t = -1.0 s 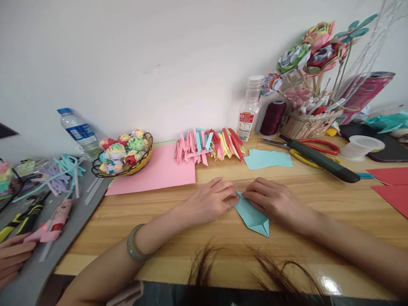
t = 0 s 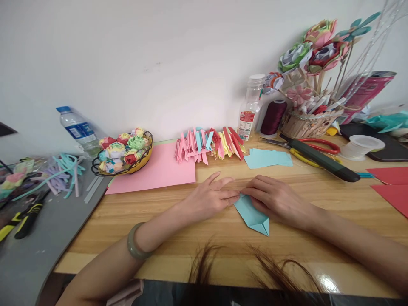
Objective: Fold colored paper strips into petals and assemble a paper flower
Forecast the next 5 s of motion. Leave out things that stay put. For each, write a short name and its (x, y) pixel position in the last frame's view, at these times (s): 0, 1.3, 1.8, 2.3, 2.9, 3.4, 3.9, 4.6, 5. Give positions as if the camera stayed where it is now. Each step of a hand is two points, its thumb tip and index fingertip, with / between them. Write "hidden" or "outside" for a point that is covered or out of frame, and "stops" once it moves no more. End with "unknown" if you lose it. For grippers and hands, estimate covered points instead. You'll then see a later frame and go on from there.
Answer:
light blue paper folded into a petal: (252, 213) (243, 193) (240, 191) (240, 191) (239, 191) (241, 190) (242, 191) (236, 196) (234, 206)
left hand: (231, 202)/(240, 198) (229, 199)/(226, 201) (232, 200)/(229, 197) (230, 193)/(228, 197) (228, 193)/(227, 199) (232, 195)/(226, 194) (233, 201)/(232, 201) (223, 196)/(223, 194) (234, 203)/(236, 197)
right hand: (250, 197)/(240, 194) (261, 199)/(255, 199) (256, 193)/(258, 199) (253, 192)/(258, 198) (251, 191)/(257, 196) (255, 193)/(252, 193) (263, 203)/(252, 204) (261, 216)/(245, 220) (252, 199)/(237, 195)

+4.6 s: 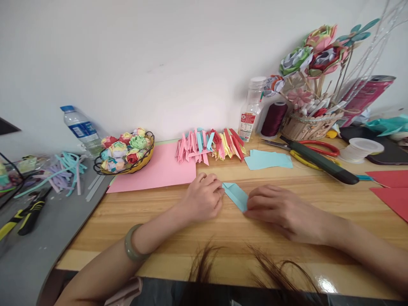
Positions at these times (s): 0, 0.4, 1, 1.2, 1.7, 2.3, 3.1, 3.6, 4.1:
light blue paper folded into a petal: (237, 196) (234, 207) (237, 194) (237, 193) (235, 191) (235, 191) (236, 192) (236, 191) (240, 191)
left hand: (224, 196)/(224, 194) (234, 204)/(236, 198) (225, 193)/(227, 195) (229, 202)/(227, 197) (223, 193)/(224, 196) (225, 194)/(224, 197) (224, 192)/(223, 197) (224, 192)/(220, 197) (228, 193)/(231, 194)
right hand: (261, 216)/(245, 220) (252, 200)/(238, 195) (251, 198)/(245, 193) (252, 198)/(246, 193) (250, 190)/(248, 196) (250, 188)/(252, 195) (247, 188)/(252, 195) (249, 189)/(251, 195) (256, 188)/(254, 187)

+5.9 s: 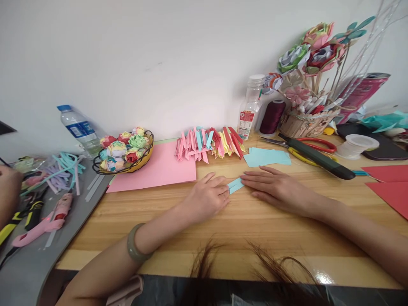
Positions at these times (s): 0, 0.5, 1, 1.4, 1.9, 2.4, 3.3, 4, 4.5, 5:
light blue paper folded into a petal: (235, 185) (237, 192) (237, 191) (237, 192) (238, 191) (234, 191) (239, 195) (239, 196) (240, 193) (239, 184)
left hand: (231, 198)/(228, 194) (235, 198)/(230, 198) (233, 192)/(231, 196) (230, 191)/(224, 196) (226, 192)/(227, 193) (231, 194)/(228, 189) (235, 196)/(240, 199) (237, 198)/(237, 202) (226, 194)/(230, 194) (225, 187)/(222, 189)
right hand: (253, 194)/(238, 182) (252, 195)/(245, 193) (243, 187)/(247, 190) (242, 185)/(253, 187) (251, 181)/(257, 183) (245, 190)/(249, 191) (245, 195)/(244, 197) (245, 198)/(245, 204) (255, 193)/(256, 200) (258, 184)/(260, 190)

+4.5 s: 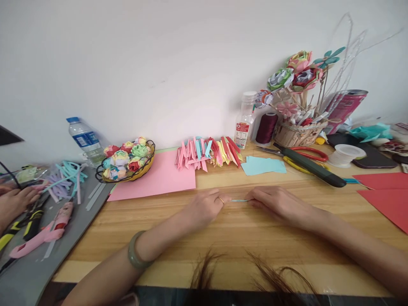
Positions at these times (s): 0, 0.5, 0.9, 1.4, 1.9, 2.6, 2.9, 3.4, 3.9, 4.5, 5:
light blue paper folded into a petal: (238, 201) (237, 192) (204, 149) stops
light blue rectangular paper sheet: (266, 165) (266, 165) (266, 165) (266, 165) (264, 165) (262, 168) (264, 166) (244, 204) (231, 212) (236, 219) (236, 217)
left hand: (224, 202)/(228, 202) (223, 195)/(220, 197) (195, 160)/(195, 167) (199, 153)/(195, 161) (209, 161)/(200, 173) (248, 184)/(245, 181) (249, 178)/(263, 170) (241, 218)/(240, 201) (225, 221)/(225, 220) (226, 228)/(227, 231) (223, 218)/(223, 218)
right hand: (251, 201)/(253, 208) (254, 191)/(257, 197) (263, 174)/(265, 181) (260, 181)/(258, 185) (264, 175)/(264, 162) (263, 171)/(266, 173) (262, 179)/(261, 181) (248, 204)/(244, 204) (251, 217)/(241, 214) (258, 222)/(253, 224) (252, 213)/(254, 208)

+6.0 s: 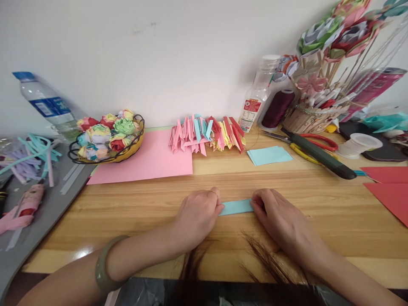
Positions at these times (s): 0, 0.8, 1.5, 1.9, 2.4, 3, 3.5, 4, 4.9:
light blue rectangular paper sheet: (237, 207) (243, 178) (233, 179) (236, 177) (235, 178) (234, 180) (237, 179) (218, 173) (224, 165)
left hand: (219, 204)/(215, 206) (230, 192)/(246, 186) (214, 195)/(228, 188) (209, 199)/(222, 190) (209, 198)/(222, 189) (208, 196)/(219, 191) (228, 184)/(235, 173) (227, 181)/(227, 177) (219, 181)/(223, 182)
right hand: (256, 202)/(258, 208) (253, 172)/(250, 171) (247, 203)/(239, 176) (229, 223)/(219, 186) (234, 222)/(224, 185) (254, 183)/(248, 177) (249, 179)/(241, 171) (249, 180)/(239, 174) (242, 191)/(230, 181)

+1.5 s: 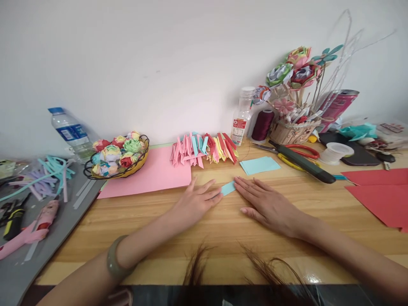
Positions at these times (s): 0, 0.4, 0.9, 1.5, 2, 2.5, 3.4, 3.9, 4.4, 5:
light blue rectangular paper sheet: (228, 188) (229, 185) (229, 186) (228, 189) (231, 187) (214, 183) (219, 175) (223, 175) (225, 179) (228, 184)
left hand: (211, 203)/(223, 196) (206, 207)/(218, 198) (207, 207)/(219, 198) (205, 205)/(216, 200) (223, 192)/(229, 182) (222, 190)/(222, 186) (215, 190)/(219, 191) (222, 188)/(221, 186) (215, 187)/(219, 188) (220, 193)/(222, 193)
right hand: (241, 209)/(233, 185) (225, 228)/(215, 194) (229, 227)/(219, 193) (246, 191)/(241, 186) (241, 187)/(234, 180) (241, 188)/(232, 183) (235, 198)/(225, 189) (234, 198)/(223, 187) (236, 196)/(226, 185) (234, 201)/(228, 201)

